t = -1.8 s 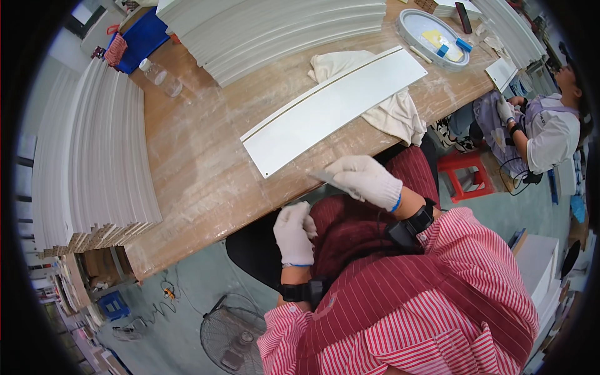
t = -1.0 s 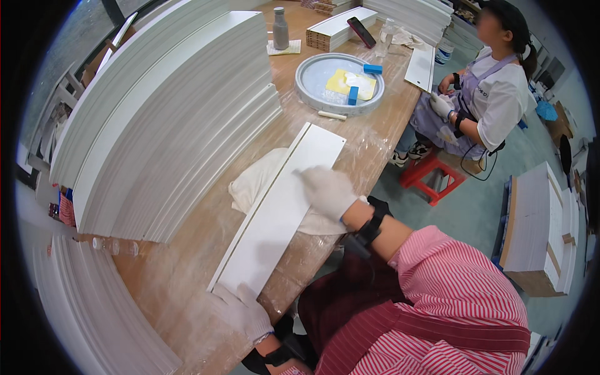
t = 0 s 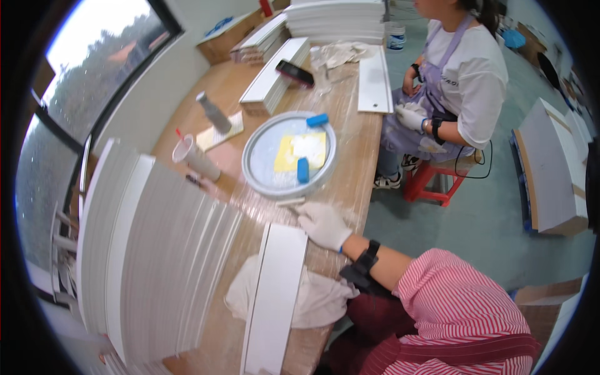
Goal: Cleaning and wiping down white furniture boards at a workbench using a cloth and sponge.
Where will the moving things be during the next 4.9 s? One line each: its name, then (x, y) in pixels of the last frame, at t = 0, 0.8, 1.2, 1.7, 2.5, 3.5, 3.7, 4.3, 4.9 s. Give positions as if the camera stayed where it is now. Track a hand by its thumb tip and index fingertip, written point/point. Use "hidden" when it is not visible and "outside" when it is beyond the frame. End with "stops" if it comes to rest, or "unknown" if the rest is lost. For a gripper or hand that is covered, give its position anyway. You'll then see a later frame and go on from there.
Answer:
long white grooved board: (275, 298) (268, 289) (267, 297) (266, 299) (275, 292) (274, 298) (276, 297) (267, 323) (266, 336)
thin metal scraper blade: (294, 211) (292, 211) (289, 215) (283, 230) hidden hidden hidden (273, 255) hidden
left hand: (261, 368)/(244, 372) (309, 237)/(285, 225) (244, 348)/(228, 345) outside outside/(257, 372) outside outside outside/(249, 370) (271, 373)/(250, 371)
right hand: (302, 214)/(299, 211) (299, 217)/(296, 213) (297, 221)/(294, 218) (290, 237)/(292, 237) (260, 333)/(265, 331) (275, 238)/(276, 237) (268, 267)/(270, 267) (275, 261)/(277, 256) (276, 308)/(273, 300)

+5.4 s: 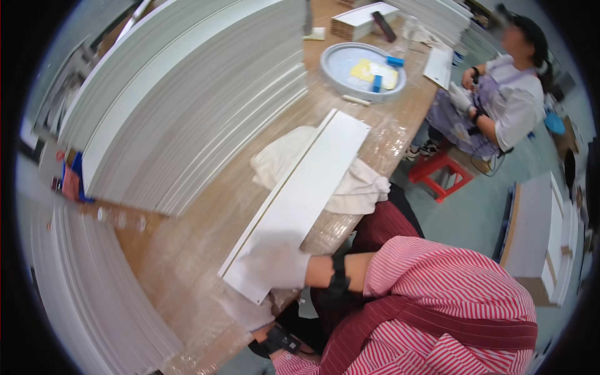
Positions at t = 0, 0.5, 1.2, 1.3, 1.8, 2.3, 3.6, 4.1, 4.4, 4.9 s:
long white grooved board: (297, 200) (290, 197) (288, 215) (292, 209) (296, 211) (291, 211) (286, 221) (278, 227) (283, 222) (290, 211)
thin metal scraper blade: hidden (384, 121) (292, 202) (272, 251) (373, 114) (325, 125) (288, 173) (222, 280) (222, 277) (352, 134)
left hand: (250, 282)/(231, 277) (230, 283)/(228, 266) (229, 319)/(218, 292) (219, 313)/(221, 290) (229, 293)/(227, 282) (236, 289)/(230, 279) (259, 283)/(221, 275) (220, 296)/(225, 270) (218, 288)/(229, 262) (240, 283)/(228, 270)
right hand: (254, 270)/(254, 268) (387, 126)/(386, 125) (309, 221)/(291, 206) (288, 258)/(276, 255) (375, 119)/(372, 115) (330, 136)/(327, 127) (293, 181)/(292, 171) (237, 286)/(235, 280) (238, 279)/(233, 272) (353, 145)/(348, 133)

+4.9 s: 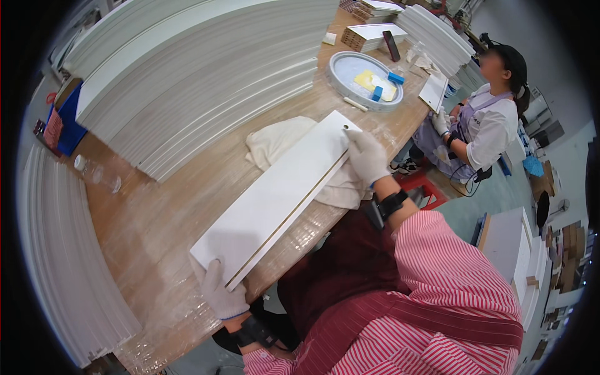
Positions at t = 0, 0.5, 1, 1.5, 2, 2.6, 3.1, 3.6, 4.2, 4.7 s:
long white grooved board: (277, 195) (280, 193) (278, 195) (279, 193) (281, 195) (269, 207) (264, 214) (273, 203) (275, 192) (275, 194)
thin metal scraper blade: (347, 132) (359, 132) (346, 143) (336, 151) (292, 203) (265, 225) (234, 276) (228, 276) (341, 134) (376, 128)
left hand: (213, 263)/(202, 248) (210, 268)/(195, 252) (206, 270)/(196, 256) (211, 269)/(191, 250) (210, 264)/(199, 247) (232, 254)/(205, 245) (188, 262)/(201, 240) (200, 256)/(198, 245) (213, 271)/(196, 253) (202, 283)/(185, 264)
right hand: (346, 142)/(344, 131) (364, 140)/(359, 130) (351, 154)/(345, 143) (337, 166)/(332, 155) (298, 216)/(287, 202) (279, 234)/(267, 222) (250, 280)/(235, 271) (244, 281)/(233, 271) (346, 144)/(341, 136) (290, 183)/(286, 167)

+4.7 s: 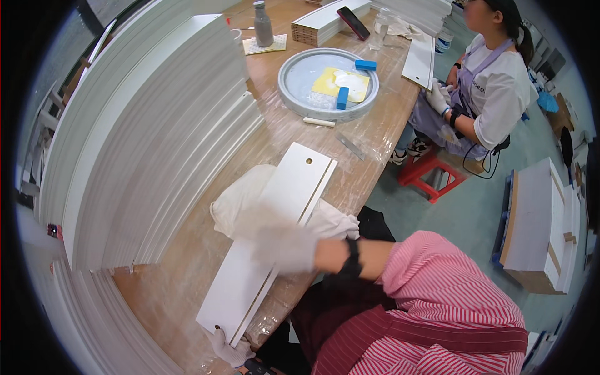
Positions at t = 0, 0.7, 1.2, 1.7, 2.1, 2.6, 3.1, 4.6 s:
long white grooved board: (267, 236) (256, 261) (258, 264) (260, 263) (268, 259) (274, 262) (270, 260) (270, 258)
blue applicator block: (342, 97) (337, 101) (346, 85) (347, 81) (353, 76) (300, 135) (348, 85) (336, 148)
left hand: (218, 334)/(204, 319) (209, 346)/(198, 337) (197, 332)/(197, 330) (196, 329)/(197, 331) (198, 331)/(195, 333) (200, 338)/(194, 340) (197, 332)/(196, 333) (201, 333)/(196, 333)
right hand: (261, 245)/(252, 230) (335, 126)/(336, 101) (342, 93)/(346, 77) (342, 87)/(346, 74) (342, 85)/(347, 71) (295, 141)/(293, 121) (343, 90)/(346, 77) (331, 156)/(333, 131)

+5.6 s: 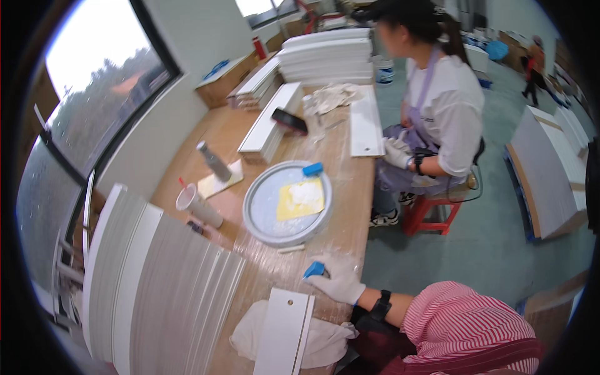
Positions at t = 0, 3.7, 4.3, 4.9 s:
long white grooved board: (281, 345) outside outside outside
blue applicator block: (314, 270) (287, 374) outside outside
right hand: (312, 277)/(314, 258) outside/(272, 363) outside outside

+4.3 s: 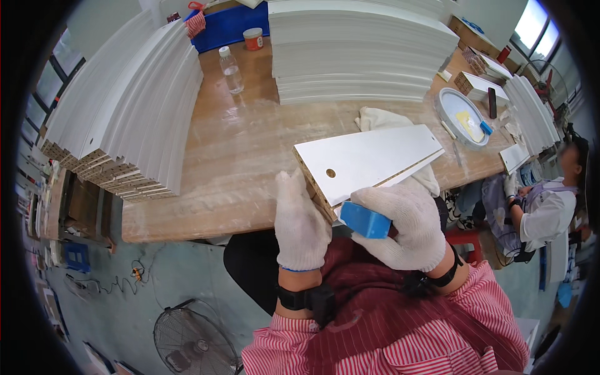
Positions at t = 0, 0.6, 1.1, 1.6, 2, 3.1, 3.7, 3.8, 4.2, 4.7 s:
long white grooved board: (375, 161) (377, 160) (377, 160) (364, 165) (372, 163) (376, 156) (343, 157) (344, 156) (333, 164) (331, 174)
blue applicator block: (365, 220) (367, 218) (385, 188) (391, 152) (457, 156) (405, 170) (388, 167) (388, 166) (367, 171) (405, 133)
left hand: (288, 170)/(316, 154) (281, 174)/(324, 156) (275, 176)/(313, 161) (275, 184)/(288, 182) (293, 197)/(299, 200) (268, 210)/(257, 174) (236, 207)/(248, 204) (236, 208)/(247, 204) (245, 208)/(247, 197) (253, 215)/(244, 199)
right hand: (359, 232)/(360, 196) (362, 228)/(359, 197) (367, 204)/(382, 161) (394, 167)/(390, 156) (459, 157)/(456, 148) (412, 172)/(396, 160) (394, 164)/(381, 158) (393, 164)/(380, 157) (370, 170)/(357, 160) (413, 135)/(407, 132)

